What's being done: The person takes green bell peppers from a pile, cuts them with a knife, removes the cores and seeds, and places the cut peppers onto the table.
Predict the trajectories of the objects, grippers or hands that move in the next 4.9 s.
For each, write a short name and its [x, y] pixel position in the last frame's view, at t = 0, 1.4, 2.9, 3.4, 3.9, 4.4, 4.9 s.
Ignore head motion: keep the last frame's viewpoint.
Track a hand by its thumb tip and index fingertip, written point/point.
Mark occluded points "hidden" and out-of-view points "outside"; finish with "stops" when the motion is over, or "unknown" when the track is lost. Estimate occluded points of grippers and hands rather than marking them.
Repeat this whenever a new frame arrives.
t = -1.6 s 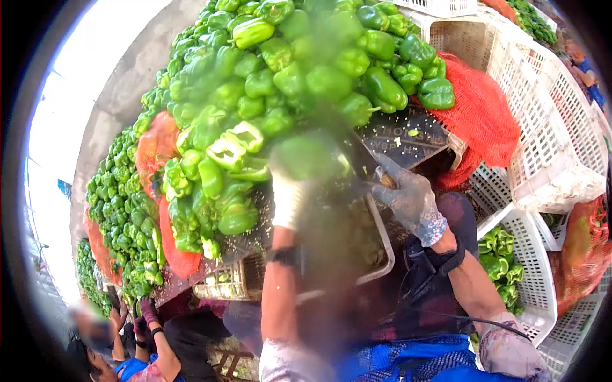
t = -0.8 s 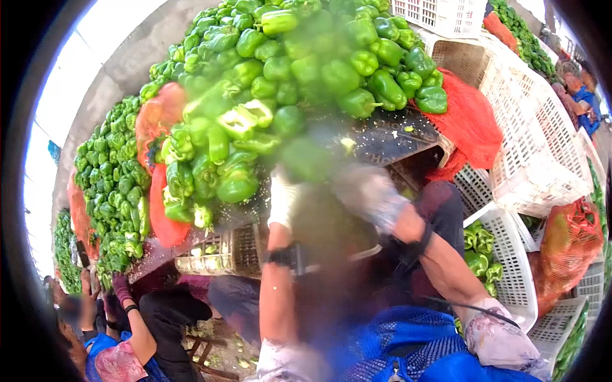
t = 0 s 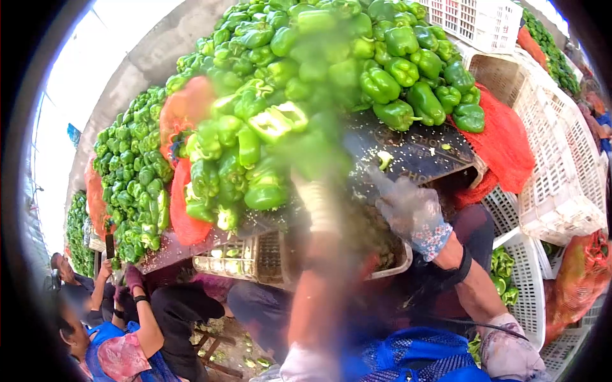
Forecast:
knife with wooden handle: [358, 160] [401, 130] [433, 140] [391, 117] [380, 158] [369, 154] [423, 127]
green bell pepper: hidden [334, 123] [403, 143] [366, 155] [354, 158] [325, 140] hidden
left hand: [332, 148]/[308, 137] [335, 119]/[320, 113] [408, 160]/[402, 134] [375, 171]/[352, 145] [361, 164]/[352, 150] [337, 133]/[307, 126] [346, 104]/[336, 93]
right hand: [385, 204]/[375, 173] [422, 168]/[420, 153] [438, 171]/[441, 148] [419, 175]/[419, 156] [400, 191]/[394, 168] [394, 197]/[390, 168] [431, 165]/[438, 139]

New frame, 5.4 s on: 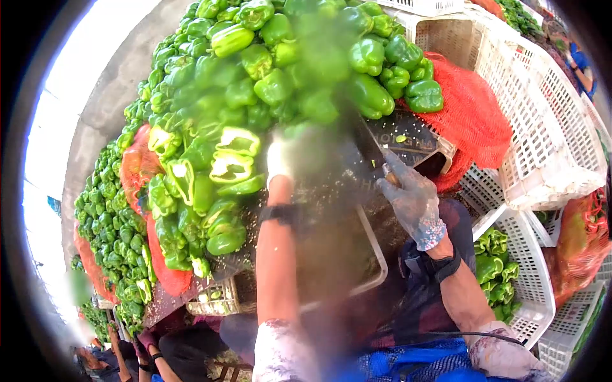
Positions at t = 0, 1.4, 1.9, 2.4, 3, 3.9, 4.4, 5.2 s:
knife with wooden handle: [368, 143] hidden [336, 150] [301, 170] [327, 165] [383, 114] [387, 135] [360, 154]
green bell pepper: [304, 132] [292, 166] [305, 183] [230, 183] hidden hidden hidden hidden
green bell pepper: hidden hidden hidden hidden hidden [324, 108] [307, 157] [310, 162]
left hand: [318, 137]/[291, 122] [277, 159]/[275, 150] [281, 179]/[282, 174] [238, 169]/[238, 160] [216, 150]/[224, 151] [332, 124]/[313, 94] [314, 139]/[284, 137] [304, 161]/[299, 165]
right hand: [385, 186]/[388, 153] [337, 192]/[336, 179] [361, 193]/[357, 171] [346, 217]/[335, 186] [363, 196]/[358, 168] [399, 172]/[407, 139] [394, 179]/[401, 141] [342, 196]/[332, 184]

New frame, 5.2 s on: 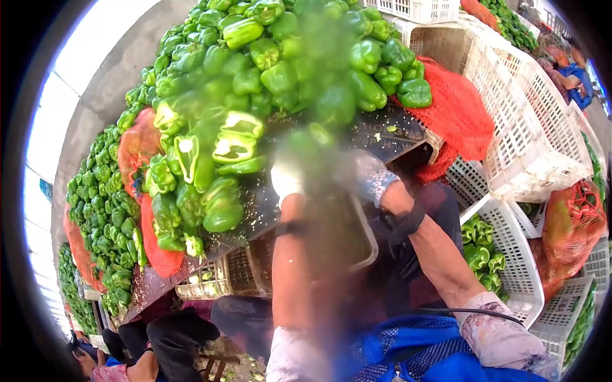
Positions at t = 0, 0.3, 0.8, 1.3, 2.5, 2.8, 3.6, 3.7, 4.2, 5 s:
knife with wooden handle: [357, 132] [349, 136] [353, 103] [357, 65] hidden hidden hidden hidden hidden [398, 131]
green bell pepper: [310, 143] [309, 149] [187, 129] [177, 127] stops
green bell pepper: [335, 103] [335, 103] [335, 103] [335, 103] [335, 103] [352, 104] [334, 106] [326, 113] [308, 132] [305, 129]
long green bell pepper: [366, 90] [366, 90] [366, 90] [366, 90] [366, 90] [366, 90] [362, 98] [375, 99] stops
left hand: [306, 138]/[300, 145] [297, 144]/[293, 150] [177, 126]/[171, 134] [171, 131]/[155, 127] [289, 133]/[270, 121] [340, 108]/[326, 87] [356, 149]/[326, 110] [345, 139]/[322, 110] [324, 163]/[305, 141] [350, 82]/[341, 70]
right hand: [339, 172]/[330, 162] [372, 183]/[367, 148] [283, 175]/[276, 166] [371, 112]/[372, 73] [382, 135]/[376, 107] [382, 105]/[379, 90] [363, 134]/[360, 123] [358, 141]/[357, 130] [379, 160]/[373, 139] [417, 170]/[417, 140]

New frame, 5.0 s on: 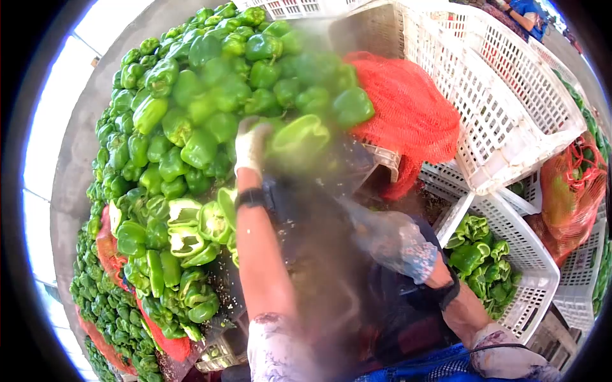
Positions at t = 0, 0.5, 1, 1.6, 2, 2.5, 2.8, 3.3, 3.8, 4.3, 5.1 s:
knife with wooden handle: [327, 191] [295, 198] [297, 199] [298, 200] [256, 219] hidden hidden hidden [393, 88] [418, 92] [357, 135]
green bell pepper: [266, 129] [268, 203] [268, 204] [273, 219] [257, 209] [197, 251] [222, 262] [223, 248] [227, 254] stops
dark green bell pepper: [352, 107] [352, 107] [352, 107] [352, 107] [352, 107] [352, 107] [352, 107] [352, 107] [352, 107] [351, 83] [301, 132]
left hand: [269, 128]/[257, 115] [283, 210]/[265, 198] [270, 215]/[261, 204] [239, 246]/[218, 244] [261, 214]/[232, 206] [207, 261]/[176, 258] [211, 270]/[191, 267] [241, 258]/[211, 256] [323, 149]/[315, 130] [383, 119]/[371, 96] [279, 119]/[274, 112]
right hand: [363, 234]/[356, 192] [337, 250]/[325, 207] [305, 248]/[287, 224] [340, 243]/[325, 208] [293, 262]/[281, 228] [246, 296]/[239, 279] [303, 236]/[293, 218] [304, 245]/[287, 225] [400, 147]/[411, 111] [418, 144]/[434, 109] [375, 171]/[374, 139]

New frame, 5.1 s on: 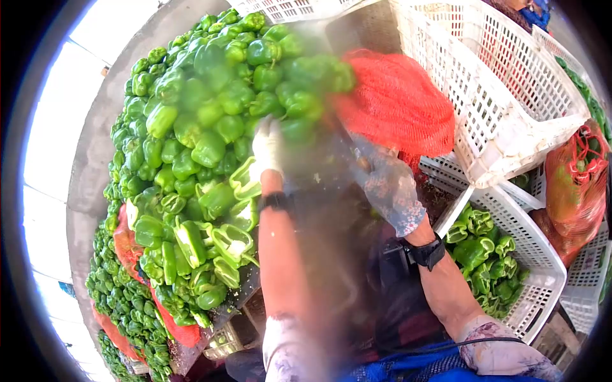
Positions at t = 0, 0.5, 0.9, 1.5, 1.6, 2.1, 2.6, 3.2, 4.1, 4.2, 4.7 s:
knife with wooden handle: [339, 132] [315, 149] [297, 126] [268, 91] [262, 85] hidden hidden hidden [379, 87] [371, 80] hidden
dark green bell pepper: [298, 131] [301, 147] [304, 151] [299, 164] [297, 168] [284, 186] [280, 189] [273, 186] stops
left hand: [276, 121]/[273, 114] [291, 160]/[291, 169] [290, 158]/[286, 156] [280, 161]/[282, 160] [281, 161]/[281, 160] [277, 169]/[266, 166] [275, 155]/[248, 150] [280, 153]/[261, 141] [334, 102]/[328, 79] [320, 106]/[313, 82] [354, 169]/[330, 146]
right hand: [359, 165]/[356, 135] [334, 188]/[326, 155] [330, 189]/[326, 184] [307, 135]/[297, 96] [297, 130]/[287, 99] [308, 155]/[311, 151] [293, 160]/[296, 157] [310, 154]/[304, 134] [405, 136]/[404, 106] [405, 136]/[403, 108] [387, 128]/[379, 112]

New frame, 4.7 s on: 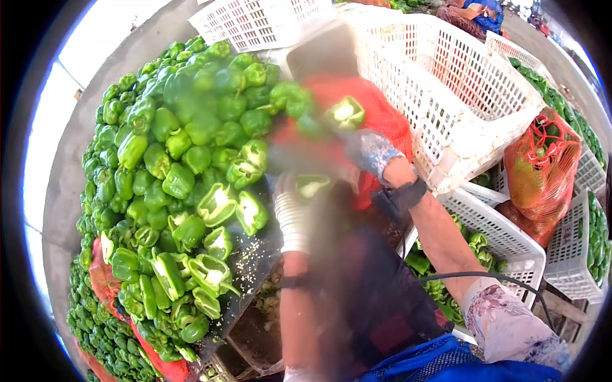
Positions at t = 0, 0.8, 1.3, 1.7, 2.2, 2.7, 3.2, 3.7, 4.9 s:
knife with wooden handle: hidden hidden hidden hidden hidden hidden hidden [328, 96] [270, 79]
green bell pepper: [312, 126] [305, 146] stops
left hand: [320, 190]/[296, 170] [291, 180]/[277, 172] [290, 179]/[276, 171] [291, 179]/[276, 172] [293, 181]/[278, 173] [295, 179]/[282, 170] [294, 180]/[279, 172] [294, 182]/[280, 174] [283, 210]/[285, 204]
right hand: [347, 149]/[340, 134] [321, 112]/[321, 100] [342, 124]/[334, 121] [325, 127]/[324, 129] [321, 125]/[316, 124] [323, 142]/[312, 126] [309, 105]/[305, 92] [349, 119]/[344, 94] [285, 97]/[282, 79]

